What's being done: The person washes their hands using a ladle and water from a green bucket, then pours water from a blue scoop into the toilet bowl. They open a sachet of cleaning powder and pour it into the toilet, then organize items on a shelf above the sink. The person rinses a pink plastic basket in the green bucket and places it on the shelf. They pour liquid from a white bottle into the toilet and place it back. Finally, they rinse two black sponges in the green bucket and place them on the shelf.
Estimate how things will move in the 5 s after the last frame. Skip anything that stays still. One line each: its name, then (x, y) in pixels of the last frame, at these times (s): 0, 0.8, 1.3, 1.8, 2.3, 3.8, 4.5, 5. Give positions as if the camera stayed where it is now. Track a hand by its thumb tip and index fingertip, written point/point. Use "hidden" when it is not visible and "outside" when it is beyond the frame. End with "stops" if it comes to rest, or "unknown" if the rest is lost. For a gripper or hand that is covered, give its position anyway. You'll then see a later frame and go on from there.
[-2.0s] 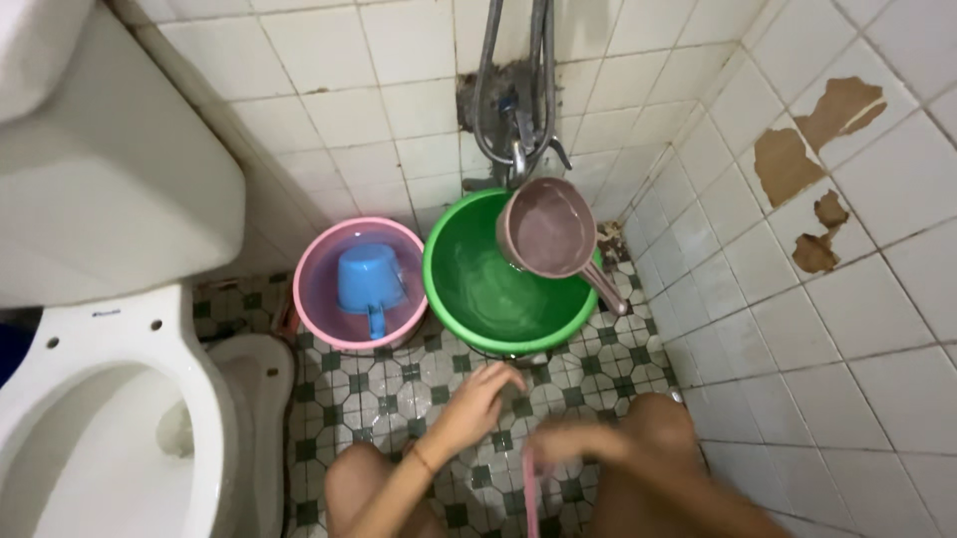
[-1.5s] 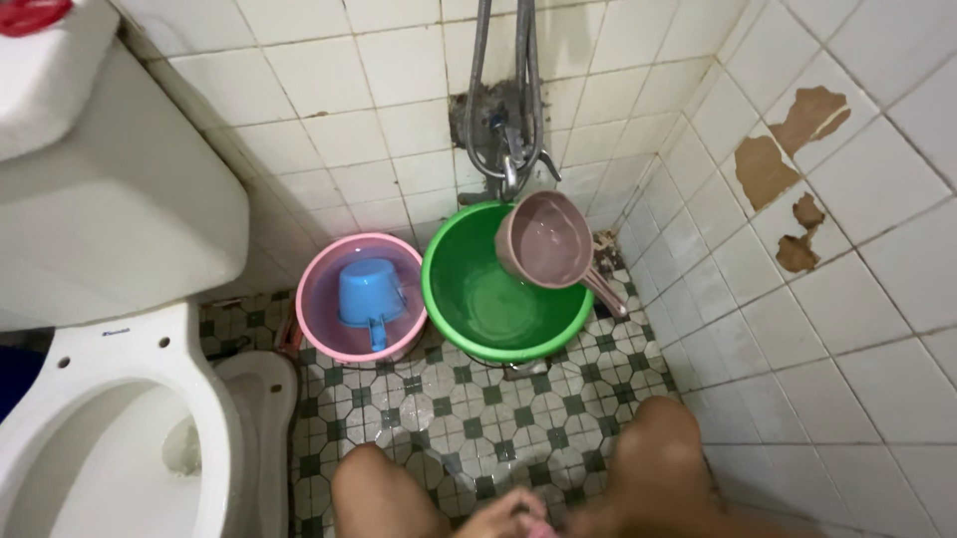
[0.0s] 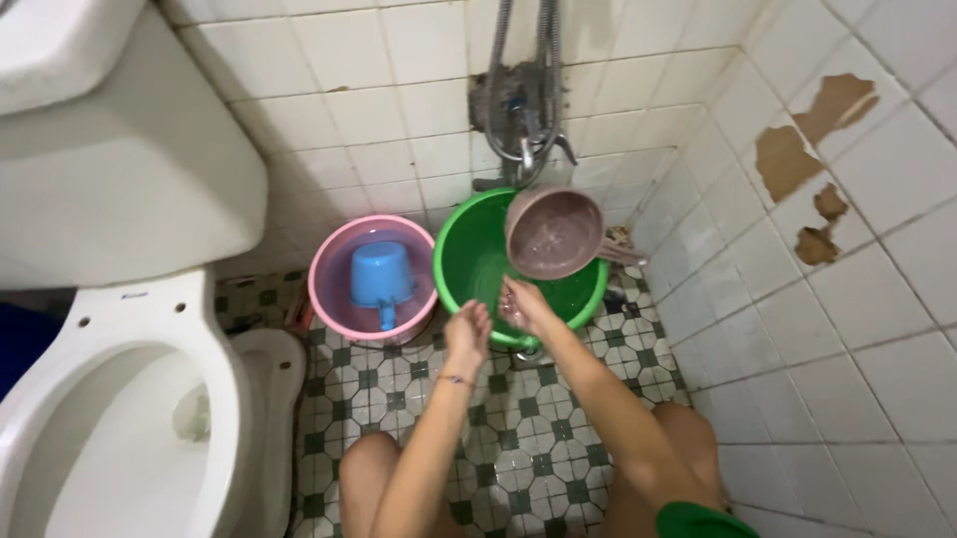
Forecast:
mauve plastic ladle: (556, 235) (556, 235) (556, 235) (556, 235) (556, 235) (515, 173) (160, 128) hidden
chrome faucet lever: (525, 126) (534, 113) (544, 106) stops
left hand: (469, 300)/(477, 295) (427, 301)/(431, 290) (439, 302)/(445, 291) (451, 256)/(461, 251) (463, 260)/(453, 252) (518, 208)/(526, 224) (146, 275)/(199, 249) unknown
right hand: (485, 294)/(485, 301) (524, 133)/(542, 110) (494, 243)/(496, 230) (454, 261)/(443, 266) (492, 286)/(475, 285) (544, 199)/(539, 234) (245, 57)/(218, 72) unknown

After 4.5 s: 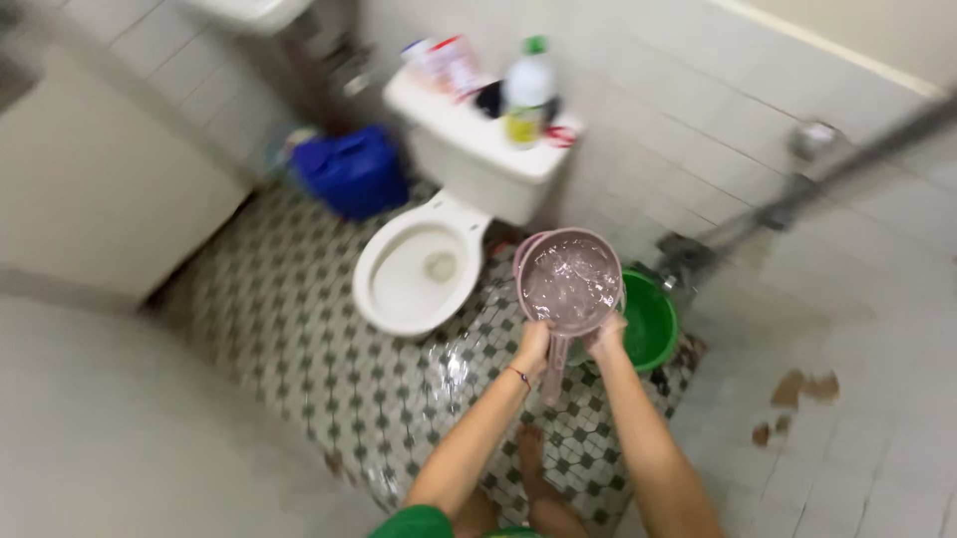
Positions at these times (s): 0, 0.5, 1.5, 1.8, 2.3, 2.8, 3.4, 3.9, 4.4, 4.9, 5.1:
mauve plastic ladle: (570, 282) (334, 298) outside outside outside outside outside (152, 500) (54, 451) (8, 424) outside
left hand: (555, 318)/(562, 317) (377, 327)/(388, 318) outside outside outside outside/(361, 531) (254, 497)/(253, 479) (239, 465)/(239, 450) (146, 430)/(162, 414) (110, 415)/(120, 396) (93, 409)/(107, 386)
right hand: (601, 299)/(592, 290) (388, 241)/(378, 251) outside outside outside outside outside (166, 459)/(157, 475) (11, 430)/(4, 452) outside (40, 387)/(26, 403)

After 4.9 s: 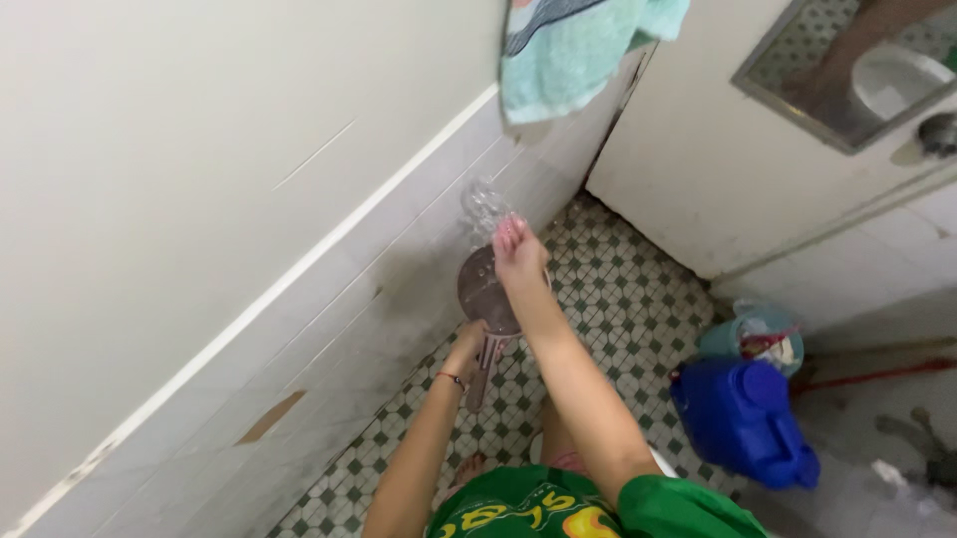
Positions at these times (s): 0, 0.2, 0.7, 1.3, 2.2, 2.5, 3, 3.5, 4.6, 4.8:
mauve plastic ladle: (495, 291) (506, 274) (574, 252) (549, 261) (472, 278) (434, 305) (349, 393) (261, 478) outside outside
left hand: (487, 322)/(499, 330) (495, 310)/(510, 318) (567, 288)/(577, 291) (557, 288)/(565, 286) (486, 300)/(495, 296) (448, 321)/(457, 313) (375, 408)/(382, 394) (302, 480)/(305, 463) outside outside
right hand: (523, 223)/(514, 218) (522, 271)/(512, 265) (581, 258)/(572, 259) (557, 195)/(547, 196) (471, 253)/(466, 257) (398, 280)/(387, 285) (345, 392)/(341, 409) (243, 468)/(247, 479) outside outside

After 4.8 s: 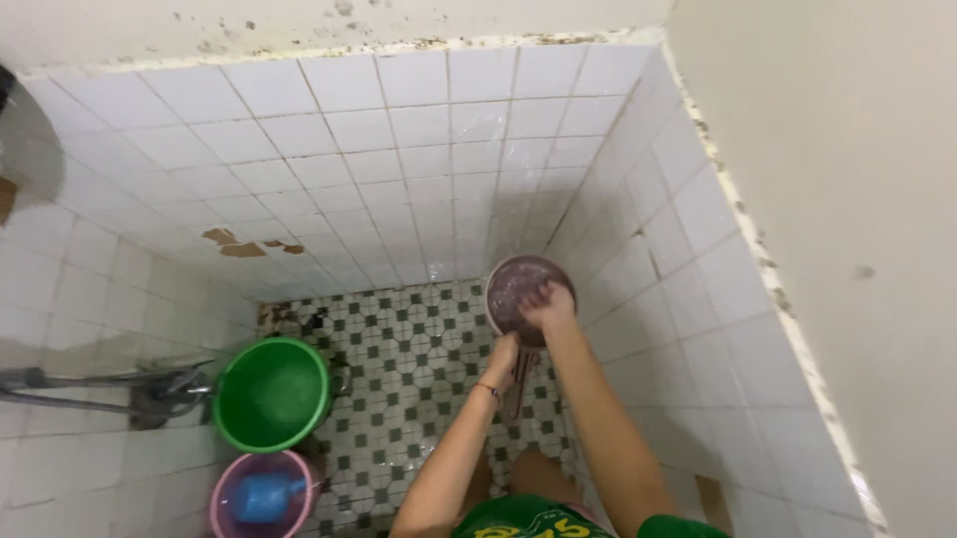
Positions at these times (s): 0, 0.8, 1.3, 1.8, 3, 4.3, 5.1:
mauve plastic ladle: (529, 300) (414, 285) (346, 280) (268, 307) (221, 332) (343, 376) (304, 459)
left hand: (520, 335)/(535, 339) (410, 323)/(424, 324) (348, 321)/(362, 321) (281, 330)/(295, 328) (238, 354)/(249, 347) (348, 407)/(357, 397) (328, 476)/(335, 472)
right hand: (553, 271)/(535, 265) (420, 272)/(404, 269) (365, 273)/(350, 278) (264, 239)/(244, 237) (163, 252)/(143, 255) (361, 401)/(365, 399) (323, 475)/(332, 482)

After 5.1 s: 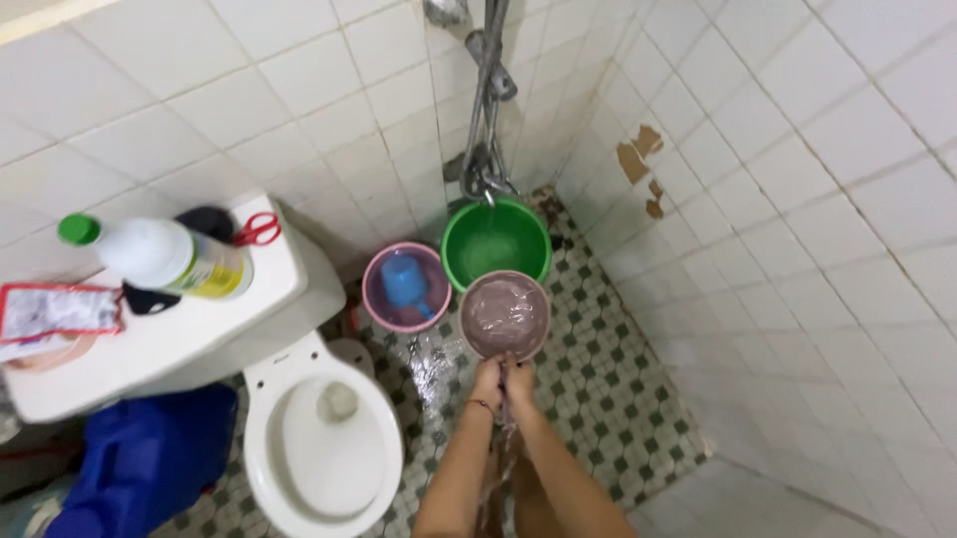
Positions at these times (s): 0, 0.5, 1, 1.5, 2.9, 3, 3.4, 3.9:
mauve plastic ladle: (504, 315) (453, 257) (468, 240) (463, 248) (545, 250) (542, 253) (541, 252) (518, 275)
blue plastic scoop: (404, 281) (404, 281) (404, 281) (404, 281) (404, 281) (404, 281) (404, 281) (437, 286)
chrome faucet lever: (495, 181) (488, 199) (501, 186) (510, 194) stops
left hand: (508, 347)/(515, 351) (457, 275)/(466, 279) (464, 267)/(473, 276) (472, 276)/(482, 279) (517, 202)/(507, 190) (514, 206)/(507, 195) (501, 267)/(502, 263) (460, 320)/(441, 318)
right hand: (508, 344)/(502, 353) (490, 214)/(508, 195) (501, 193)/(516, 185) (500, 257)/(496, 262) (544, 268)/(541, 280) (539, 273)/(547, 281) (536, 307)/(548, 286) (543, 293)/(544, 281)

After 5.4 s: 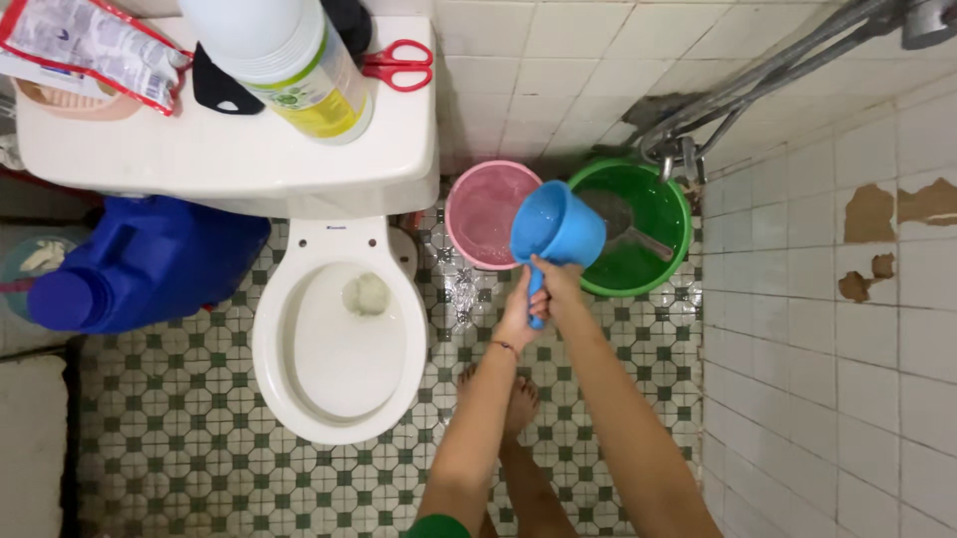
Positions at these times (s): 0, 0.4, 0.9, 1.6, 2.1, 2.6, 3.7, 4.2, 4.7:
blue plastic scoop: (556, 229) (566, 240) (461, 300) (218, 260) (324, 316) (518, 235) (367, 297) (234, 374) (405, 238)
left hand: (525, 267)/(539, 284) (544, 301)/(552, 321) (414, 346)/(426, 334) (230, 272)/(234, 262) (335, 309)/(335, 291) (418, 306)/(432, 307) (353, 340)/(364, 332) (254, 336)/(264, 325) (227, 259)/(255, 260)
right hand: (533, 258)/(540, 281) (560, 279)/(550, 280) (448, 341)/(454, 328) (247, 290)/(255, 273) (336, 327)/(344, 298) (521, 281)/(539, 264) (372, 334)/(373, 329) (253, 368)/(251, 350) (434, 266)/(437, 262)

